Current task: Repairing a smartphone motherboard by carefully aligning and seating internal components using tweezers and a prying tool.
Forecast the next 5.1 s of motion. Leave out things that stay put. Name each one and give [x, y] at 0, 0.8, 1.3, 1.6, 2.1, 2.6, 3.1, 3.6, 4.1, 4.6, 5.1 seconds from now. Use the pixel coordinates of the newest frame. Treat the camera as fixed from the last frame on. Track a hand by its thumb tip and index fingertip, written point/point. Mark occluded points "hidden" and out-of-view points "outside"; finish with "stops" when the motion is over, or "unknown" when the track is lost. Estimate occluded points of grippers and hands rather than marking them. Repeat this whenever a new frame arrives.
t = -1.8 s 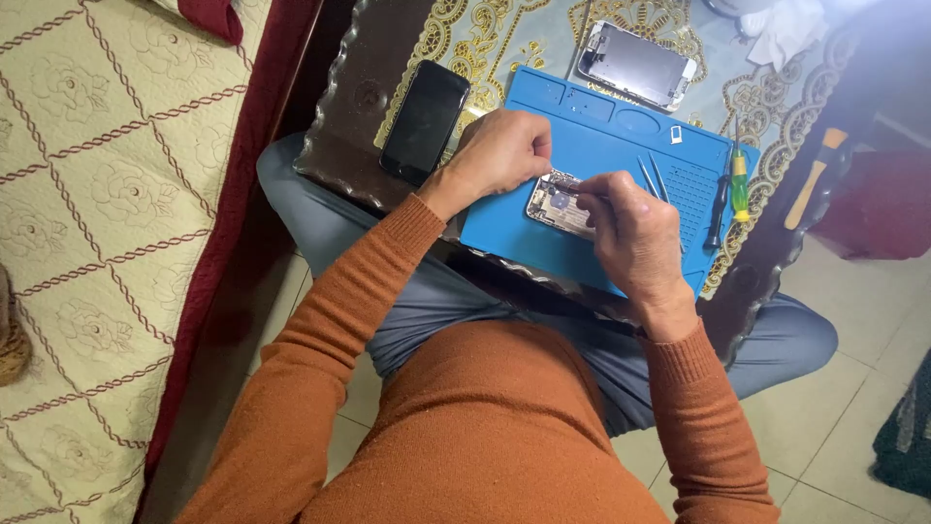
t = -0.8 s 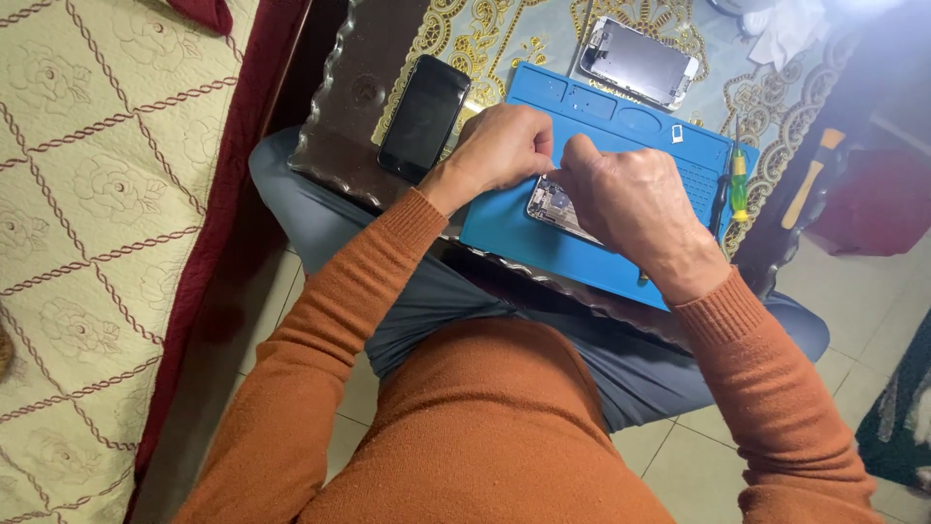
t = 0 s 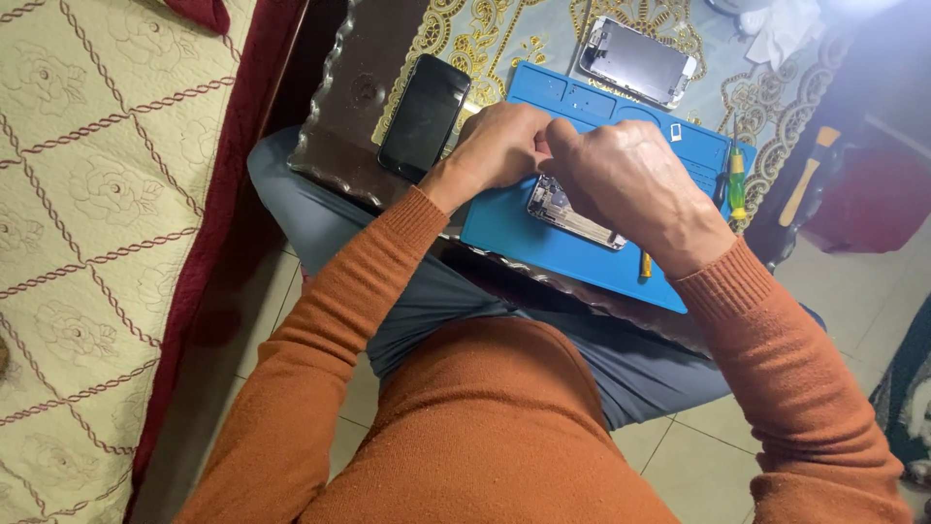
brown metal precision screwdriver: hidden hidden hidden hidden hidden hidden [634, 177] [703, 205] [702, 207] [717, 205] [707, 199]
left hand: [549, 165]/[544, 159] [549, 165]/[545, 161] [548, 164]/[544, 160] [548, 165]/[544, 161] [546, 163]/[542, 159] [546, 166]/[541, 162] [545, 151]/[540, 149] [542, 167]/[536, 164] [531, 161]/[536, 159] [538, 203]/[541, 188] [547, 205]/[538, 206]
right hand: [564, 154]/[574, 158] [572, 165]/[586, 168] [573, 158]/[590, 164] [568, 167]/[586, 164] [578, 161]/[595, 169] [579, 161]/[607, 174] [642, 174]/[649, 180] [701, 231]/[690, 215] [690, 238]/[683, 215] [696, 237]/[696, 214] [687, 238]/[682, 205]

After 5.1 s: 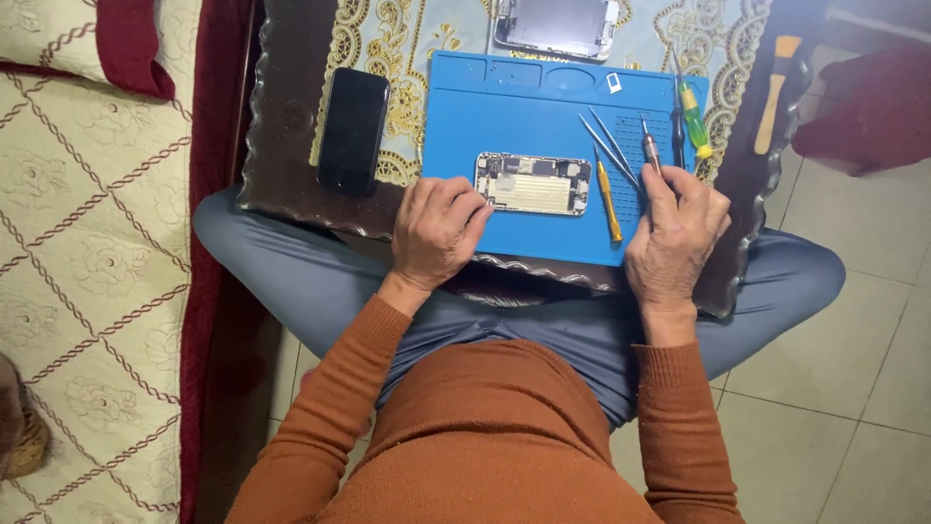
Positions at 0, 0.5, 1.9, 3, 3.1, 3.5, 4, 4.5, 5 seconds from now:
open smartphone chassis: [532, 185] [532, 185] [553, 196] [527, 185] [527, 185] [522, 189] [516, 186] stops
left hand: [490, 200]/[482, 203] [488, 199]/[477, 188] [553, 193]/[555, 170] [490, 237]/[493, 220] [477, 234]/[480, 217] [473, 208]/[476, 194] [468, 181]/[470, 166] [475, 142]/[508, 120] [498, 151]/[520, 130]
right hand: [655, 200]/[638, 167] [640, 204]/[629, 183] [574, 188]/[565, 174] [584, 197]/[593, 180] [595, 188]/[597, 177] [586, 194]/[587, 166] [538, 228]/[557, 181] [531, 244]/[532, 210] [535, 242]/[531, 213]

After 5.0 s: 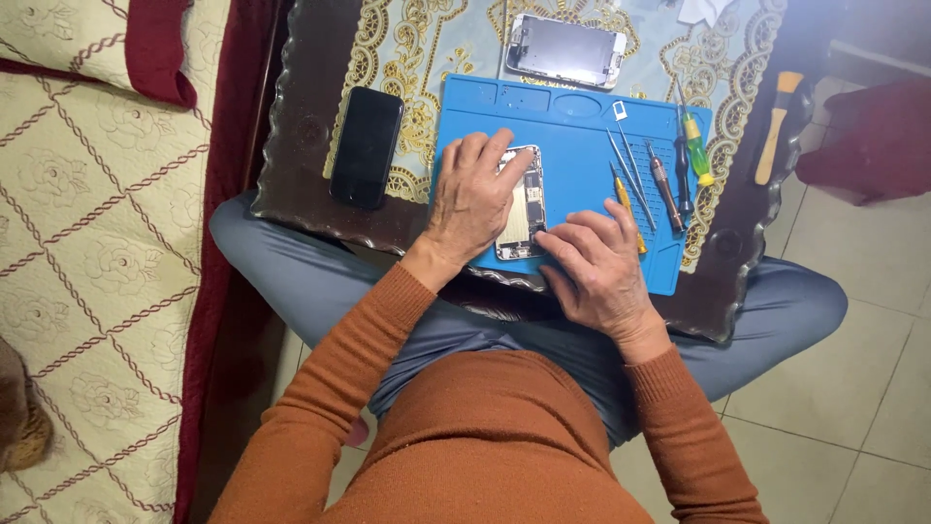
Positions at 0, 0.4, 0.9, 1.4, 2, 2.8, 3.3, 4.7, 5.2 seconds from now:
left hand: [507, 172]/[528, 153] [505, 185]/[518, 175] [368, 232]/[350, 205] [372, 224]/[364, 206] [508, 260]/[514, 267] [584, 306]/[585, 332] [588, 304]/[592, 323] [508, 264]/[499, 195] [507, 261]/[502, 201]
right hand: [540, 260]/[537, 232] [543, 252]/[542, 227] [548, 249]/[540, 234] [551, 246]/[540, 238] [530, 359]/[503, 336] [501, 440]/[449, 433] [515, 443]/[462, 436] [542, 267]/[534, 239] [613, 238]/[610, 227]

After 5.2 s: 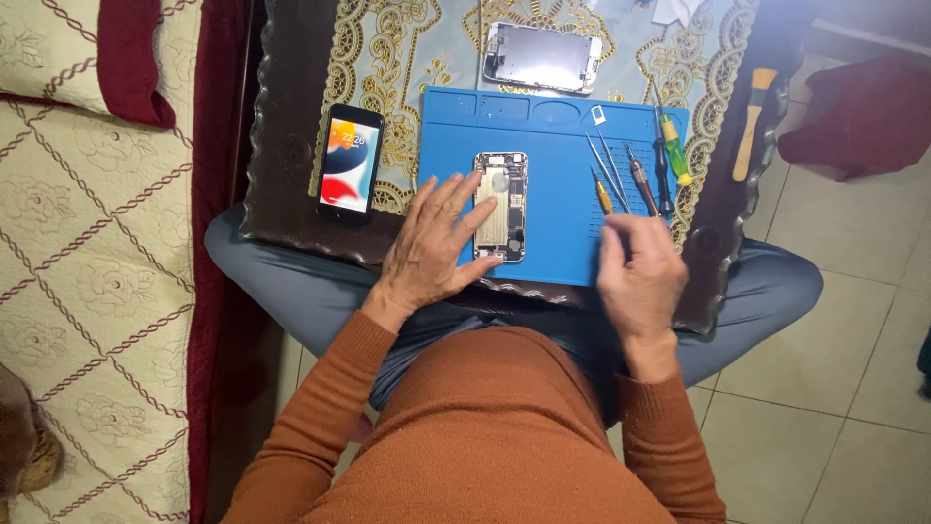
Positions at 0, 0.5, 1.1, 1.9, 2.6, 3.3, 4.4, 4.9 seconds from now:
yellow precision screwdriver: [605, 201] [602, 205] [605, 202] [605, 202] [605, 202] [585, 222] [582, 224] [559, 180]
left hand: [503, 258]/[496, 198] [500, 254]/[490, 200] [495, 241]/[483, 202] [487, 232]/[484, 203] [485, 226]/[485, 199] [488, 217]/[486, 181] stops
right hand: [609, 230]/[605, 220] [610, 238]/[619, 220] [583, 227]/[584, 220] [582, 89]/[596, 37] [608, 183]/[619, 171] [590, 247]/[609, 247] [591, 235]/[593, 228] [581, 194]/[582, 185]

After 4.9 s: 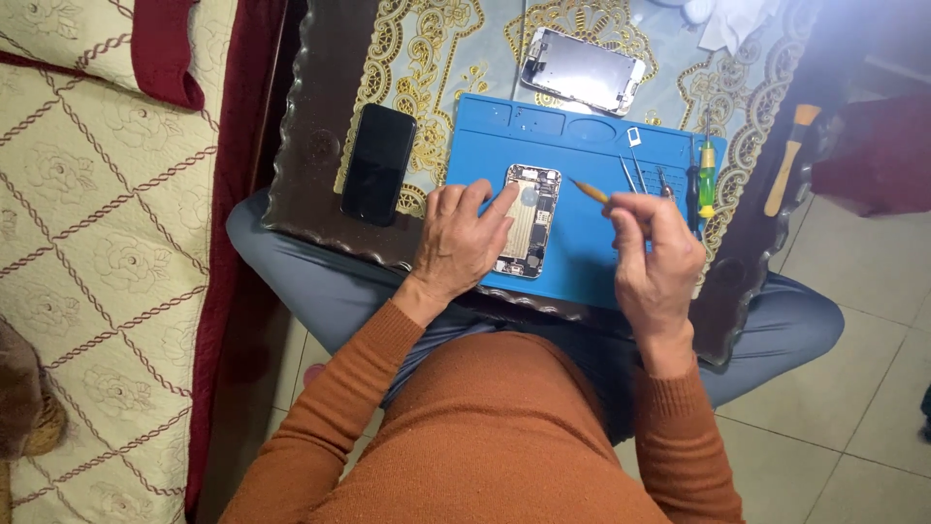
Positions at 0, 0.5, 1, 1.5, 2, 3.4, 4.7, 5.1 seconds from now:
yellow precision screwdriver: [601, 198] [572, 152] [574, 157] [567, 178] [564, 183] [577, 147] [565, 182] [565, 190]
left hand: [510, 216]/[517, 185] [512, 216]/[517, 183] [508, 200]/[509, 180] [506, 147]/[517, 152] [506, 151]/[517, 158] [497, 137]/[504, 130] [508, 145]/[515, 152] [502, 145]/[508, 154]
right hand: [612, 209]/[613, 199] [586, 155]/[582, 149] [585, 161]/[579, 155] [592, 182]/[584, 172] [587, 182]/[580, 177] [583, 151]/[576, 147] [584, 183]/[574, 175] [579, 191]/[570, 183]

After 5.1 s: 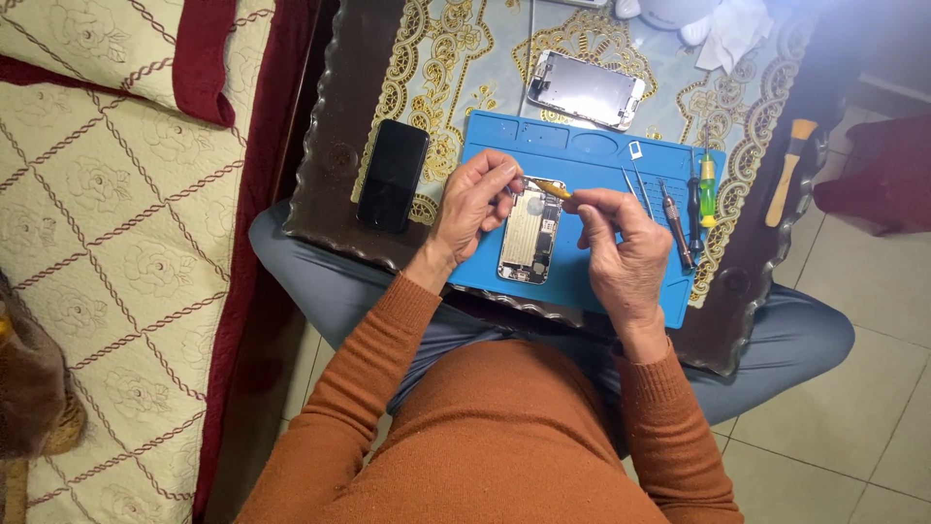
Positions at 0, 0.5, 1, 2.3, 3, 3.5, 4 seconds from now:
yellow precision screwdriver: [561, 194] [564, 196] [569, 193] [564, 193] [564, 195] [675, 192] [641, 215]
right hand: [580, 203]/[572, 196] [584, 207]/[576, 199] [589, 202]/[581, 195] [582, 202]/[574, 195] [583, 205]/[576, 196] [675, 217]/[669, 203] [635, 243]/[630, 224]

